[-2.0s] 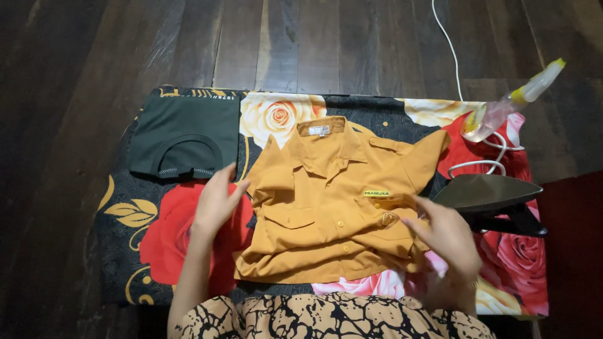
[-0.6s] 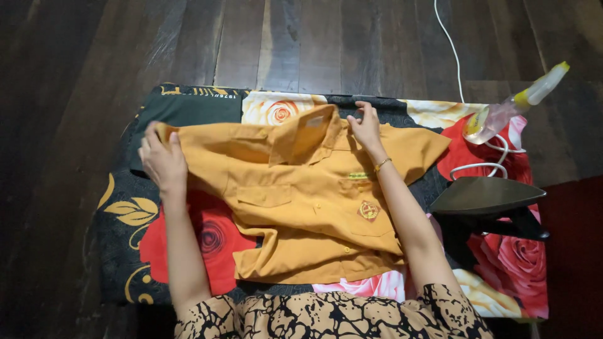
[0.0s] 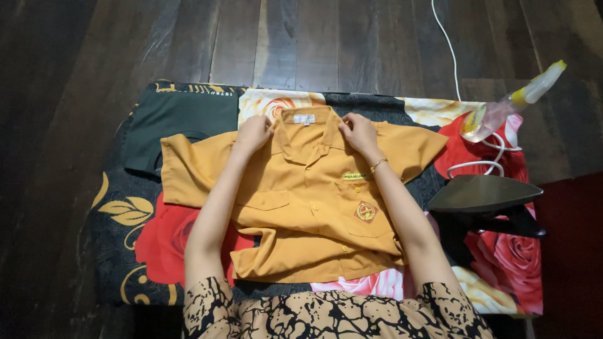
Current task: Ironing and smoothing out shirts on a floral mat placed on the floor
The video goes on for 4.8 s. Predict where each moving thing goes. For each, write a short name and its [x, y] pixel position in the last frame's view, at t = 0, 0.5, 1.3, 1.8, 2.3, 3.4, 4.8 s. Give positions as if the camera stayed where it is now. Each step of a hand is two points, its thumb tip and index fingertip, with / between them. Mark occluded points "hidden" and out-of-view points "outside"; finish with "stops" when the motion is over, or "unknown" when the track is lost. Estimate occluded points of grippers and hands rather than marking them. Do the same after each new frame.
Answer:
orange short-sleeved shirt: [312, 201] [322, 191] [319, 191] [320, 196] [319, 200] stops
black electric iron: [487, 202] [487, 202] [487, 202] [487, 202] [487, 202] [487, 202] [504, 215]
left hand: [271, 129]/[268, 125] [290, 102]/[287, 88] [244, 215]/[223, 213] [273, 223]/[249, 195] [232, 217]/[220, 183] [160, 138]/[147, 141] [250, 151]/[233, 127]
right hand: [340, 123]/[343, 118] [363, 108]/[368, 99] [372, 271]/[364, 222] [391, 257]/[375, 225] [374, 269]/[368, 233] [539, 261]/[545, 256] [548, 232]/[546, 217]

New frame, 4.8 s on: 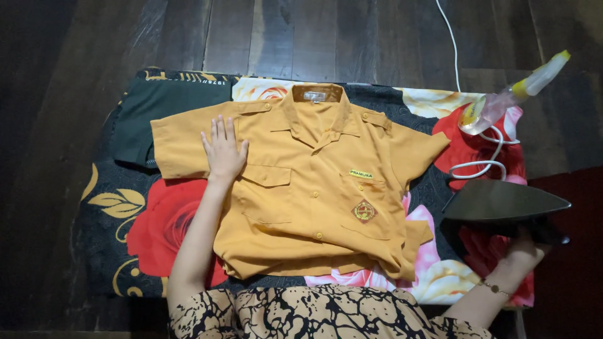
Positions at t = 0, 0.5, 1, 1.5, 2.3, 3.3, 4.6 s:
orange short-sleeved shirt: [315, 193] [315, 193] [316, 192] [316, 192] [316, 192] [318, 188] [319, 181]
left hand: [247, 142]/[229, 117] [248, 142]/[232, 119] [248, 140]/[233, 117] [248, 140]/[234, 117] [248, 140]/[233, 118] [275, 110]/[275, 93] [297, 79]/[294, 76]
right hand: [548, 227]/[547, 212] [426, 230]/[427, 217] [420, 157]/[429, 150] [376, 155]/[392, 136] [437, 155]/[455, 136] [363, 110]/[367, 95] [351, 91]/[352, 86]

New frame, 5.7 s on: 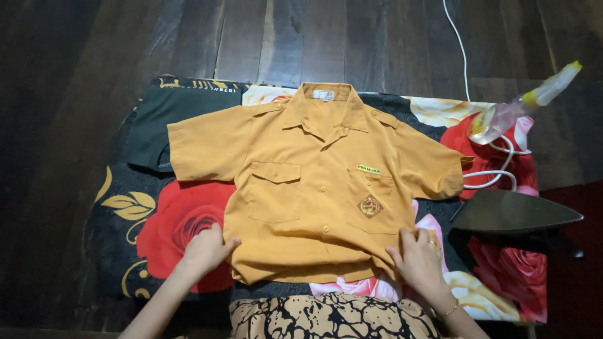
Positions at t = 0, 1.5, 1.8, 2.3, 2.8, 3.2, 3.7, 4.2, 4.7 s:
left hand: [237, 241]/[215, 236] [242, 263]/[249, 251] [232, 301]/[221, 303] [242, 164]/[230, 145] [193, 128]/[176, 122] [184, 124]/[166, 115] [319, 137]/[307, 108] stops
right hand: [387, 249]/[401, 232] [411, 262]/[400, 246] [404, 282]/[410, 276] [417, 163]/[425, 155] [424, 141]/[430, 137] [429, 141]/[442, 127] [332, 130]/[346, 105] [368, 191]/[374, 177] [497, 249]/[498, 247]

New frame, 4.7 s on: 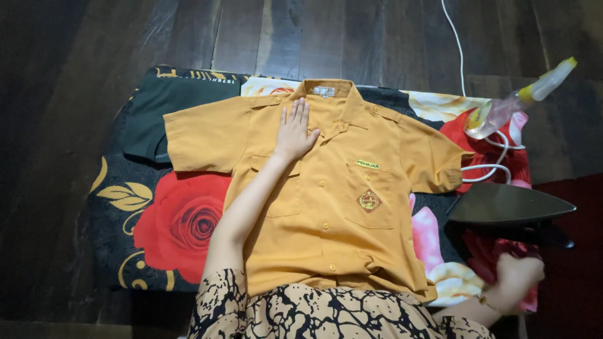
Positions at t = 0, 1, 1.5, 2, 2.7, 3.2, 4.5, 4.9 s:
black electric iron: [510, 211] [479, 192] [496, 139] [591, 139] [514, 144] [534, 156] [487, 147] [443, 152]
left hand: [318, 130]/[304, 101] [348, 229]/[359, 199] [351, 248]/[366, 224] [354, 249]/[368, 225] [404, 218]/[419, 200] [455, 200]/[459, 193] [350, 116]/[349, 110] [354, 103]/[347, 100]
right hand: [491, 244]/[492, 242] [505, 193]/[515, 191] [535, 137]/[554, 135] [552, 126]/[566, 120] [553, 153]/[560, 140] [580, 167]/[582, 153] [520, 133]/[523, 134] [469, 136]/[472, 129]

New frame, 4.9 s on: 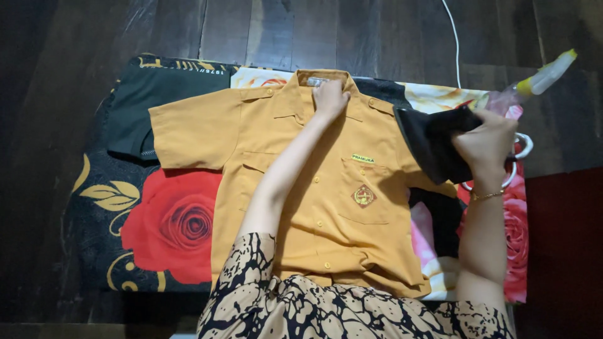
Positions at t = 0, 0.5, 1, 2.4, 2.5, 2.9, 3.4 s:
black electric iron: [437, 141] [397, 140] [374, 133] [402, 136] [407, 145] [441, 145] [444, 141]
left hand: [348, 92]/[341, 89] [340, 180]/[348, 168] [345, 214]/[362, 190] stops
right hand: [463, 125]/[466, 118] [411, 125]/[415, 119] [379, 116]/[381, 111] [410, 120]/[412, 115] [412, 130]/[416, 123] [455, 125]/[458, 120] [455, 124]/[458, 116]

